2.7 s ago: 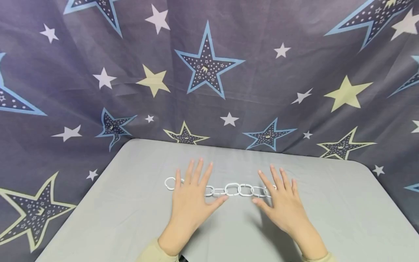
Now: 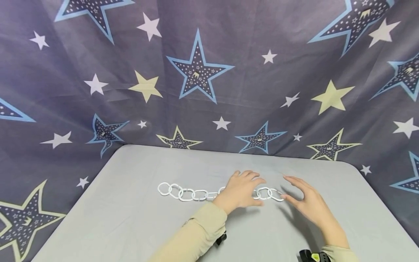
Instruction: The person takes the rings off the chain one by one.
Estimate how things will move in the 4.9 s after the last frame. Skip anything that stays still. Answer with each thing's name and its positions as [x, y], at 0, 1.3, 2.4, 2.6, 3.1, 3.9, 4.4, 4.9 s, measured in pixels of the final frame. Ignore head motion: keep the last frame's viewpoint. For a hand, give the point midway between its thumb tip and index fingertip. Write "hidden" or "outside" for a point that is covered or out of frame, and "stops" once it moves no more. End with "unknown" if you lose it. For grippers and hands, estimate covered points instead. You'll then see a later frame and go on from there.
white plastic C-ring: [276, 195] [275, 195] [276, 195] [276, 195] [270, 191] [273, 191] [273, 191] [270, 189]
left hand: [260, 191] [258, 199] [255, 199] [256, 200] [256, 194] [258, 191] stops
right hand: [278, 186] [271, 198] [270, 200] [271, 199] [271, 194] [272, 189] [271, 187] [269, 185]

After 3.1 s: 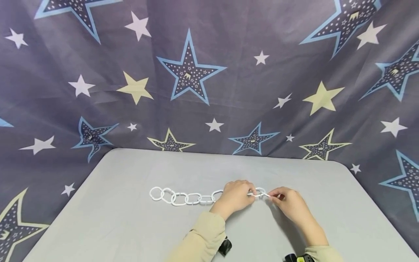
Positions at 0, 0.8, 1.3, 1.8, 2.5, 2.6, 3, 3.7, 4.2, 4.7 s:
white plastic C-ring: [264, 193] [267, 193] [266, 193] [264, 191] [264, 189] [264, 189] [266, 188] [275, 186] [281, 184] [283, 185]
right hand: [265, 196] [266, 191] [265, 189] [263, 187] [263, 186] [264, 185] [266, 184] [275, 182] [281, 180] [282, 179]

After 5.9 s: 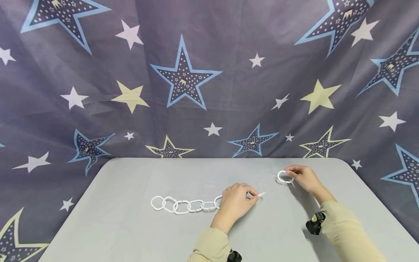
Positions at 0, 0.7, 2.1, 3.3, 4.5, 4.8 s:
white plastic C-ring: [258, 195] [256, 195] [256, 193] [251, 190] [246, 186] [245, 187]
left hand: [254, 196] [253, 195] [250, 191] [245, 187] [239, 182] [237, 181]
right hand: [281, 170] [276, 172] [280, 171] [257, 194] [248, 193] [248, 191]

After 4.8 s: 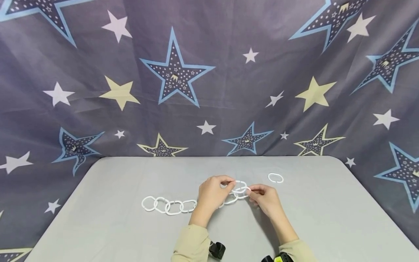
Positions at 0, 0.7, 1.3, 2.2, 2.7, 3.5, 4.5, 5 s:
white plastic C-ring: [239, 186] [235, 190] [236, 195] [232, 196] [232, 196] [232, 197] [230, 196] [228, 185]
left hand: [231, 181] [229, 183] [229, 185] [228, 188] [228, 188] [226, 189] [224, 189] [220, 178]

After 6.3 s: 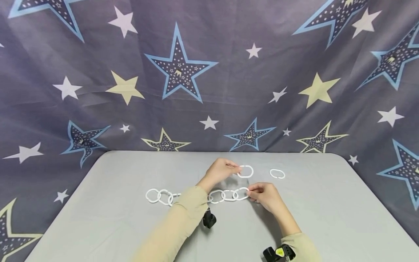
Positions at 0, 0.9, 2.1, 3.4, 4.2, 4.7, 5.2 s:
white plastic C-ring: [245, 171] [250, 167] [256, 174] stops
left hand: [237, 167] [242, 164] [246, 170] [233, 182] [230, 198] [227, 201] [228, 204]

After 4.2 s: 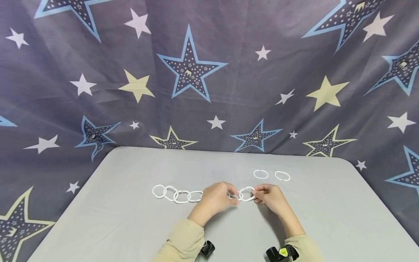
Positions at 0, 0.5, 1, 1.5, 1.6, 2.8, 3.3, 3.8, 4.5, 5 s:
white plastic ring chain: [202, 196] [202, 196] [202, 197] [199, 197] [199, 198] [194, 198] [193, 197] stops
white plastic C-ring: [247, 194] [247, 192] [247, 192] [246, 190] [246, 190] [239, 197] [240, 197] [241, 196] [253, 190] [267, 185]
left hand: [234, 197] [232, 200] [233, 203] [230, 195] [229, 194] [226, 187] [226, 187] [225, 185] stops
right hand: [248, 192] [249, 190] [249, 188] [247, 186] [247, 186] [239, 191] [239, 191] [241, 190] [255, 186] [270, 182]

